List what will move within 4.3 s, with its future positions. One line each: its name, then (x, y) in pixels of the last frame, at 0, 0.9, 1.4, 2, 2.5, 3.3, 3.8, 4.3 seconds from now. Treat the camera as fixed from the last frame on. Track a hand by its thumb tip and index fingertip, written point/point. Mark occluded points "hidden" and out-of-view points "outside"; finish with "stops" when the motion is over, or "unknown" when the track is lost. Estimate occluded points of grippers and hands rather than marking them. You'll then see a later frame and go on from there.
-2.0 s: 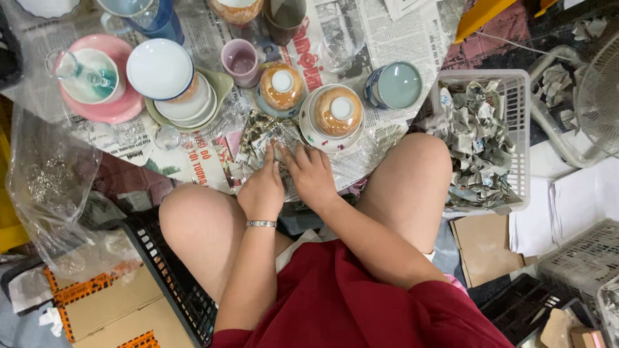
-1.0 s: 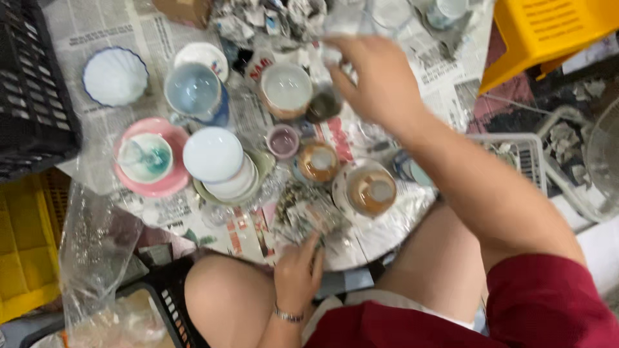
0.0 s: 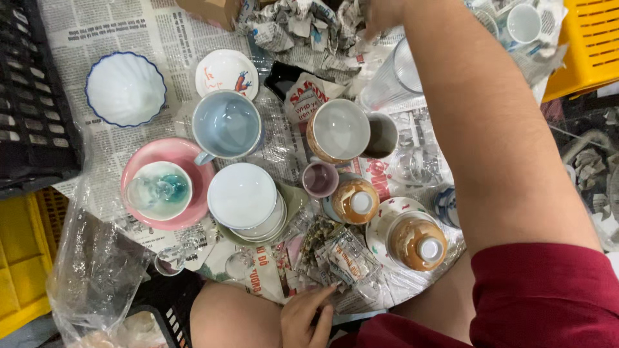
crumpled newspaper sheet: hidden hidden hidden (380, 347) outside (379, 330) (386, 335) (411, 317)
left hand: (328, 307)/(330, 286) (326, 308)/(329, 284) (307, 334)/(320, 278) outside/(364, 312) outside/(358, 303) outside/(349, 314) (315, 323)/(346, 298) outside/(344, 294)

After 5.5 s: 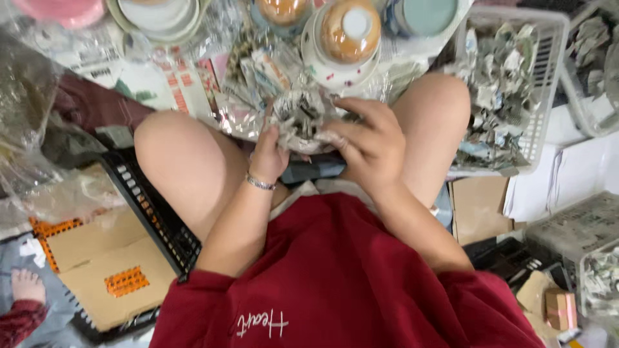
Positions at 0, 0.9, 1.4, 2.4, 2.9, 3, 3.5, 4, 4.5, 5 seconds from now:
crumpled newspaper sheet: (304, 120) (291, 170) (308, 175) (287, 170) (284, 172) (286, 171) (288, 156) (281, 148) (267, 164) (314, 125)
small pale blue cup with dark blue rim: hidden (290, 103) (363, 91) (506, 66) outside outside outside outside outside outside
left hand: (272, 120)/(286, 100) (248, 114)/(277, 106) (287, 123)/(293, 107) (229, 116)/(251, 101) (239, 113)/(257, 108) (237, 115)/(255, 108) (253, 107)/(274, 98) (249, 101)/(272, 84) (236, 113)/(254, 93) (214, 107)/(216, 77)
right hand: (331, 135)/(330, 121) (333, 196)/(329, 184) (308, 151)/(320, 107) (527, 80)/(508, 62) outside outside unknown

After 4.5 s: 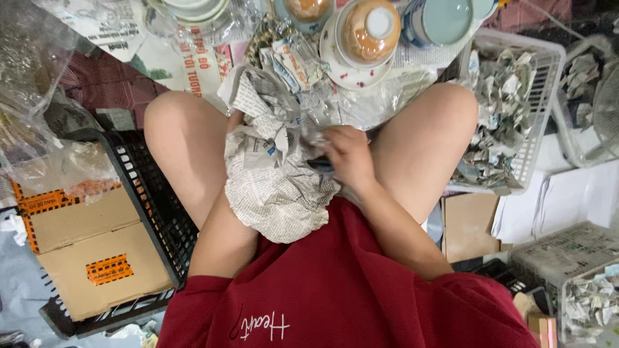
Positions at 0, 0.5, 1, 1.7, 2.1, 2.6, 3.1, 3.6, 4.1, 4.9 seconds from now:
crumpled newspaper sheet: (276, 159) (327, 124) (338, 111) (384, 109) (464, 108) (332, 109) (358, 124) (341, 120) (346, 107) (311, 114)
left hand: (251, 105)/(270, 87) (231, 96)/(235, 68) (304, 106)/(289, 72) (302, 139)/(307, 112) (261, 111)/(273, 102) (279, 120)/(298, 117) (370, 182)/(332, 97) (331, 153)/(335, 111) (332, 138)/(316, 101) (300, 142)/(318, 143)
right hand: (326, 146)/(324, 133) (438, 104)/(459, 91) (359, 145)/(392, 94) (436, 107)/(443, 92) (485, 116)/(477, 111) (407, 124)/(428, 104) (385, 127)/(393, 102) (420, 118)/(422, 95) (475, 107)/(482, 90) (376, 201)/(356, 164)

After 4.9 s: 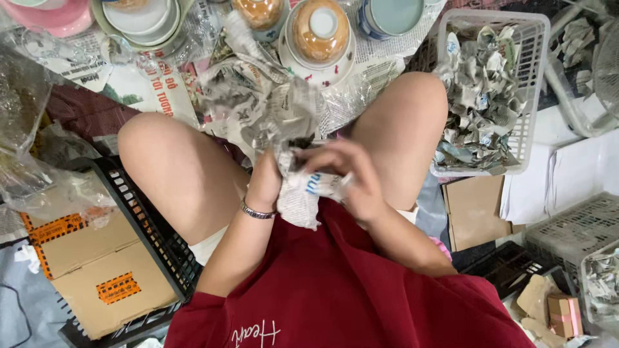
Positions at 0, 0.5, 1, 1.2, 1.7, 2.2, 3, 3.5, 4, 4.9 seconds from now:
crumpled newspaper sheet: (274, 116) (280, 110) (287, 125) (279, 131) (283, 126) (276, 129) (268, 132) (311, 120) (331, 124) (366, 156)
left hand: (275, 145)/(295, 144) (317, 170)/(284, 111) (297, 149)/(286, 116) (263, 138)/(284, 118) (310, 173)/(286, 116) (341, 150)/(343, 117) (325, 125)/(311, 89) (275, 148)/(269, 117) (239, 148)/(239, 126) (359, 141)/(330, 74)
right hand: (334, 195)/(312, 160) (314, 156)/(324, 115) (312, 162)/(310, 133) (312, 145)/(332, 108) (326, 138)/(332, 118) (358, 116)/(351, 93) (361, 119)/(339, 103) (385, 103)/(417, 73) (399, 108)/(418, 87) (351, 111)/(354, 86)

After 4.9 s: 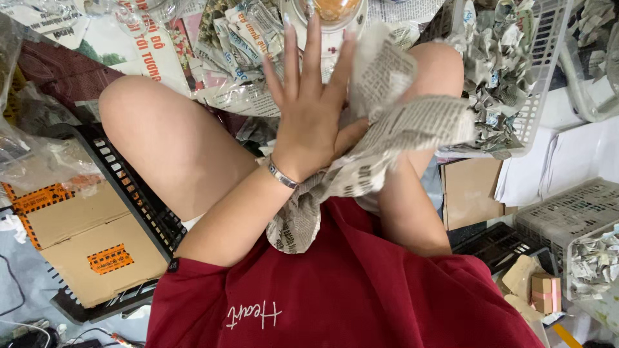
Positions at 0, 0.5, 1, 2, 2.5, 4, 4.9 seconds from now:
crumpled newspaper sheet: (372, 140) (426, 94) (370, 145) (314, 122) (315, 110) (310, 128) (306, 160)
left hand: (367, 123)/(343, 47) (296, 211)/(283, 130) (232, 113)/(237, 104) (264, 120)/(255, 68) (301, 142)/(271, 81) (291, 141)/(288, 131) (274, 135)/(289, 133)
right hand: (360, 91)/(364, 63) (469, 83)/(480, 68) (429, 125)/(432, 89) (331, 116)/(332, 96) (341, 130)/(343, 76) (378, 161)/(343, 98) (339, 160)/(327, 157)

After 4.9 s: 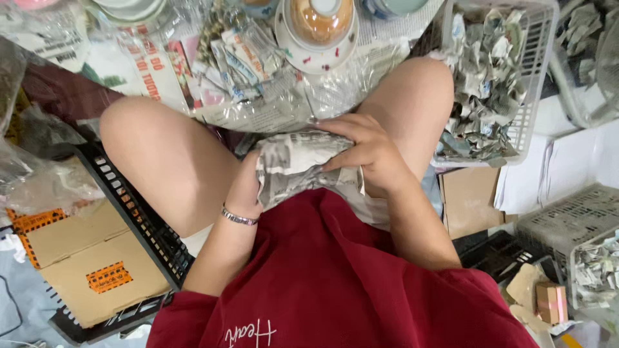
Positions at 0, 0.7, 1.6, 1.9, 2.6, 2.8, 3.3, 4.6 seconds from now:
crumpled newspaper sheet: (305, 166) (294, 120) (306, 123) (322, 147) (311, 140) (305, 139) (293, 150) (268, 122)
left hand: (273, 142)/(287, 139) (290, 144)/(277, 126) (302, 153)/(298, 143) (324, 161)/(321, 157) (305, 145)/(292, 128) (312, 157)/(286, 117) (300, 147)/(279, 134) (240, 119)/(233, 112)
right hand: (338, 166)/(326, 163) (309, 169)/(333, 94) (319, 151)/(357, 103) (330, 139)/(326, 124) (309, 152)/(307, 133) (320, 147)/(311, 128) (298, 157)/(297, 138) (285, 115)/(287, 108)

